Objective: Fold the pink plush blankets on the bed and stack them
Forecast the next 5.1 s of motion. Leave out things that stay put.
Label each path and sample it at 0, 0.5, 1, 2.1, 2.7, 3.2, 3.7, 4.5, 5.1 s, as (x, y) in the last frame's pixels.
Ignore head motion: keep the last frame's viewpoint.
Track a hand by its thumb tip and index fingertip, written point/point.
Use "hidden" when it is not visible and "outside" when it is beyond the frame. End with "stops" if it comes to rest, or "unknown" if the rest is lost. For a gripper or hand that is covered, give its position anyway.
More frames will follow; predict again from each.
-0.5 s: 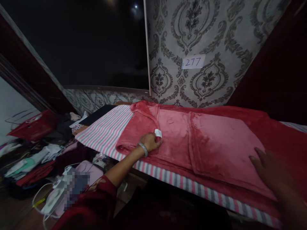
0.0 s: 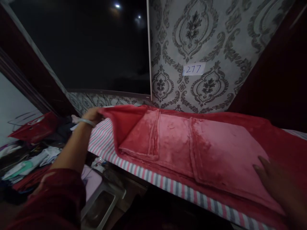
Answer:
light pink plush blanket: (199, 148) (199, 148) (199, 149) (187, 148) (178, 147) (185, 154) (188, 156) (198, 155) (192, 144)
dark pink-red plush blanket: (280, 147) (290, 157) stops
right hand: (256, 164)/(258, 157) (255, 164)/(257, 157) (256, 164)/(259, 157) (182, 123)/(180, 119) (156, 112)/(157, 110) (174, 114)/(174, 110) (178, 115)/(178, 111) (179, 120)/(183, 113) (170, 168)/(166, 157)

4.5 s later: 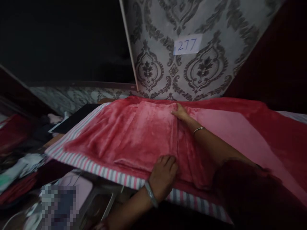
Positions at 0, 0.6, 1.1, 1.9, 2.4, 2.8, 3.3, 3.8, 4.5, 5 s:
light pink plush blanket: (192, 147) (182, 145) (192, 148) (189, 146) (190, 146) (194, 146) (190, 146) (190, 146) (191, 142) (199, 144)
left hand: (174, 171)/(179, 166) (122, 163)/(115, 153) (114, 164)/(117, 152) (134, 129)/(132, 118) (147, 122)/(146, 122) unknown
right hand: (171, 112)/(175, 104) (164, 177)/(158, 163) (172, 172)/(160, 165) (161, 156)/(157, 139) (157, 165)/(154, 147) (170, 167)/(163, 150) (171, 170)/(158, 155) (165, 167)/(161, 145) (183, 170)/(176, 154) (203, 177)/(194, 172)

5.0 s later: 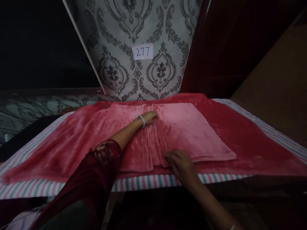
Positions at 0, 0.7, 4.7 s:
light pink plush blanket: (166, 134) (168, 136) (172, 133)
left hand: (151, 119)/(158, 119) (163, 117)/(159, 110) (185, 95)/(183, 96)
right hand: (168, 159)/(162, 158) (155, 166)/(153, 146) (217, 145)/(219, 133)

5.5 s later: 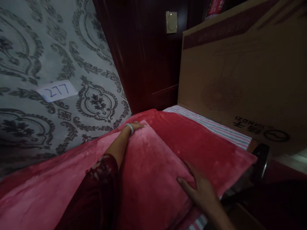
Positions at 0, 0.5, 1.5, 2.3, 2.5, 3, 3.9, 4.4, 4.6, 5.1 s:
light pink plush blanket: (134, 182) (110, 202) (89, 225) (93, 221) (94, 221) (97, 224) (115, 212) (112, 208) (118, 200) (115, 203)
right hand: (179, 175)/(182, 160) (177, 178)/(176, 157) (163, 215)/(148, 216) (151, 199)/(152, 172) (154, 200)/(149, 178) (106, 165)/(108, 150) (110, 157)/(117, 158) (115, 155)/(121, 155) (126, 148)/(133, 148) (129, 146)/(134, 146)

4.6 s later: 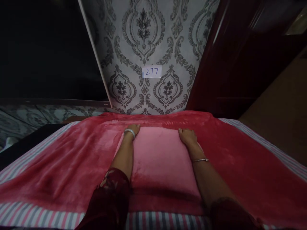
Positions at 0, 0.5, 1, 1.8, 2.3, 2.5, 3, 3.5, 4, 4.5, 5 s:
light pink plush blanket: (161, 160) (159, 161) (160, 157) (160, 159) (161, 161) (162, 161) (158, 159) (157, 159) (157, 158) (154, 159) (153, 157)
left hand: (139, 125)/(137, 129) (139, 125)/(136, 126) (158, 170)/(158, 155) (124, 165)/(122, 152) (121, 166)/(120, 156) (119, 165)/(119, 155) (124, 143)/(123, 136) (130, 129)/(130, 127) stops
right hand: (180, 130)/(181, 133) (182, 129)/(183, 131) (161, 166)/(158, 152) (194, 166)/(197, 154) (202, 165)/(200, 157) (203, 165)/(199, 157) (201, 152)/(195, 143) (189, 133)/(187, 127) (187, 134)/(185, 127) (184, 134)/(184, 124) (188, 132)/(184, 127)

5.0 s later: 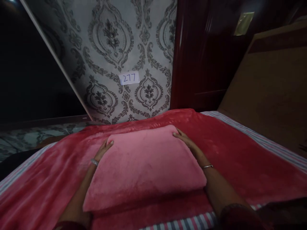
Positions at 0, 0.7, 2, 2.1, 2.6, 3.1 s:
light pink plush blanket: (144, 166) (146, 165) (148, 168) (148, 167) (149, 169) (151, 169)
left hand: (115, 141)/(115, 138) (108, 177)/(108, 160) (103, 188)/(107, 169) (104, 188)/(106, 168) (102, 186)/(106, 166) (101, 185)/(107, 167)
right hand: (173, 133)/(170, 128) (187, 159)/(185, 143) (192, 166)/(185, 148) (191, 167)/(185, 148) (190, 163)/(187, 148) (189, 163)/(187, 149)

